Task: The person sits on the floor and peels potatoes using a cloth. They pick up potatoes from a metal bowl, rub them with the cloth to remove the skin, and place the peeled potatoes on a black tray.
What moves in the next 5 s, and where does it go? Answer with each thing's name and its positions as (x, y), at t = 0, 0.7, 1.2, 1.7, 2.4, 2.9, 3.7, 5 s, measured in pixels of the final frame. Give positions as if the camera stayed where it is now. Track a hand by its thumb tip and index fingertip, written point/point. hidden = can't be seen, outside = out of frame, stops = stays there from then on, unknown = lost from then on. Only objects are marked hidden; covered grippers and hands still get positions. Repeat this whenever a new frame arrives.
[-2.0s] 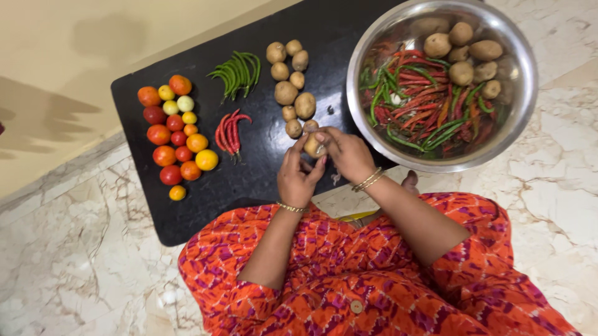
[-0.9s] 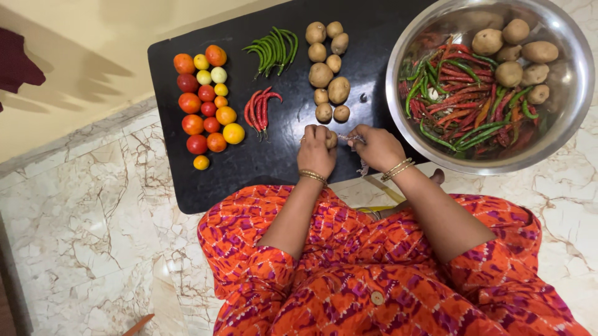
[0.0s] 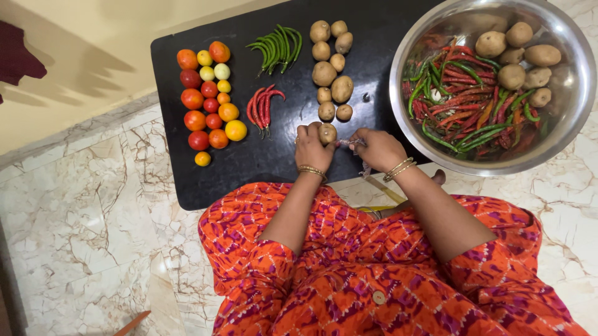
small purple patterned cloth: (355, 145) (357, 142) (563, 45) (537, 60) (443, 108) (370, 145) (370, 150) (350, 173)
round brown potato: (511, 77) (511, 77) (511, 77) (516, 72) (457, 59) (370, 120) (357, 133) (333, 140)
left hand: (336, 143)/(321, 126) (342, 143)/(321, 116) (352, 133)/(330, 106) (351, 130)/(334, 105) (354, 127)/(343, 109) (356, 132)/(352, 113) (366, 145)/(358, 116) (304, 119)/(337, 126)
right hand: (353, 148)/(353, 141) (352, 144)/(355, 139) (556, 50)/(577, 31) (504, 86)/(532, 60) (455, 67)/(465, 51) (383, 108)/(362, 117) (368, 113)/(376, 129) (337, 160)/(332, 155)

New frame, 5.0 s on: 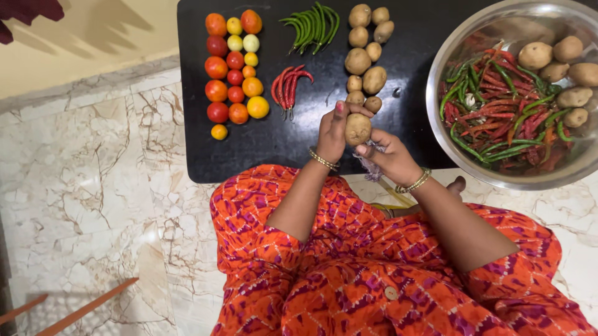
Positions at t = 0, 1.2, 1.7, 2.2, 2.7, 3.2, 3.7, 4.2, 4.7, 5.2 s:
small purple patterned cloth: (371, 164) (373, 167) (373, 167) (373, 162) (372, 161) (372, 159) (388, 126) (374, 141) (377, 136) (386, 131)
round brown potato: (358, 129) (364, 131) (364, 130) (366, 131) (364, 131) (361, 129) (362, 129) (359, 126) (365, 128) (375, 126)
left hand: (337, 102)/(366, 114) (351, 107)/(368, 118) (352, 104)/(370, 118) (356, 109)/(371, 118) (351, 108)/(369, 118) (345, 105)/(360, 111) (345, 107)/(355, 118) (344, 107)/(353, 115) (365, 118)/(363, 114) (378, 135)/(370, 111)
right hand: (360, 149)/(355, 144) (363, 147)/(359, 143) (361, 148)/(359, 145) (367, 141)/(360, 137) (369, 150)/(361, 139) (372, 147)/(359, 134) (394, 129)/(395, 98) (361, 143)/(366, 113) (369, 127)/(375, 113) (376, 119)/(386, 118)

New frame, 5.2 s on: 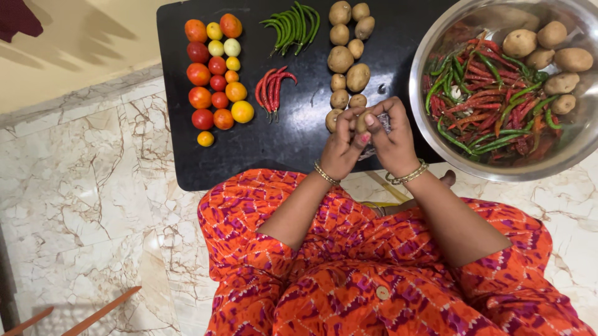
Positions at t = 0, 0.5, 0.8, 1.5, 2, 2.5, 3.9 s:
small purple patterned cloth: (377, 129) (387, 131) (384, 135) (371, 160) (371, 126) (373, 128) outside
round brown potato: (365, 124) (373, 128) (371, 128) (364, 127) (349, 122) (356, 122) (365, 117)
left hand: (368, 133)/(360, 109) (382, 149)/(367, 115) (380, 142)/(369, 114) (359, 122)/(361, 111) (353, 128)/(339, 111) (343, 120)/(343, 105) (360, 122)/(352, 96)
right hand: (366, 117)/(375, 115) (386, 108)/(387, 108) (386, 108)/(384, 106) (376, 111)/(372, 117) (359, 126)/(362, 113) (359, 129)/(368, 126) outside

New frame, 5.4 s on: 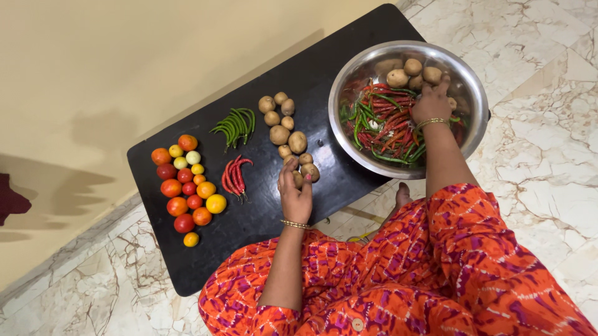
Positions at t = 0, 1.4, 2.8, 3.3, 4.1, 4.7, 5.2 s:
small purple patterned cloth: hidden (324, 147) (298, 165) (291, 172) (296, 173) (297, 171) (302, 175)
oblong brown potato: (432, 75) (300, 136) (302, 174) (300, 181) stops
left hand: (308, 176)/(296, 162) (287, 176)/(293, 163) (309, 185)/(296, 170) (306, 188)/(296, 174) (315, 186)/(304, 178) (316, 185)/(301, 180) (319, 189)/(302, 179)
right hand: (421, 101)/(424, 83) (309, 143)/(305, 136) (294, 180)/(296, 151) (302, 186)/(285, 156) (294, 180)/(299, 173) (296, 180)/(300, 170) (302, 187)/(313, 176)

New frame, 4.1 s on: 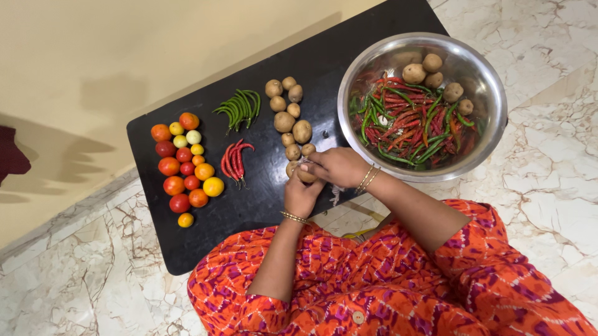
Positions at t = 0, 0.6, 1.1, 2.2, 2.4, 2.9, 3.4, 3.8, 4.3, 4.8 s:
oblong brown potato: (306, 174) (307, 173) (310, 174) (322, 174) (322, 170) (317, 170) (312, 172) (314, 170) (316, 169) (316, 165)
left hand: (323, 177)/(313, 168) (324, 176)/(310, 169) (327, 181)/(310, 168) (336, 189)/(320, 185) (339, 189)/(324, 186) (337, 184)/(315, 167) (327, 177)/(304, 170) (324, 179)/(303, 169) (329, 177)/(311, 163) (325, 174)/(308, 161)
right hand: (304, 169)/(309, 163) (306, 169)/(311, 159) (311, 177)/(323, 167) (314, 193)/(328, 169) (313, 180)/(331, 168) (309, 177)/(324, 165) (309, 163)/(313, 158) (308, 182)/(311, 158) (310, 166)/(317, 156) (311, 151)/(324, 156)

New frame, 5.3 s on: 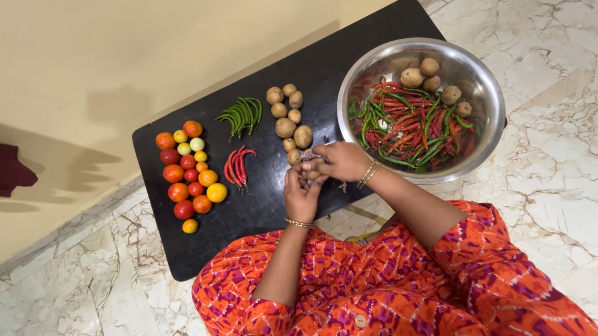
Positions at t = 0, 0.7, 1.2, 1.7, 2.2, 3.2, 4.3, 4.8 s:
small purple patterned cloth: (310, 157) (312, 159) (313, 159) (341, 180) (343, 181) (343, 182) (350, 183) (350, 182)
left hand: (325, 178)/(308, 166) (328, 176)/(308, 166) (328, 177)/(309, 167) (320, 173)/(311, 167) (318, 174)/(312, 173) (314, 174)/(311, 173) (325, 175)/(314, 175) (319, 173)/(317, 173)
right hand: (308, 167)/(315, 157) (307, 167)/(316, 161) (307, 167)/(319, 162) (312, 147)/(327, 157) (312, 148)/(323, 159) (315, 145)/(317, 156) (312, 153)/(322, 160) (313, 150)/(320, 154)

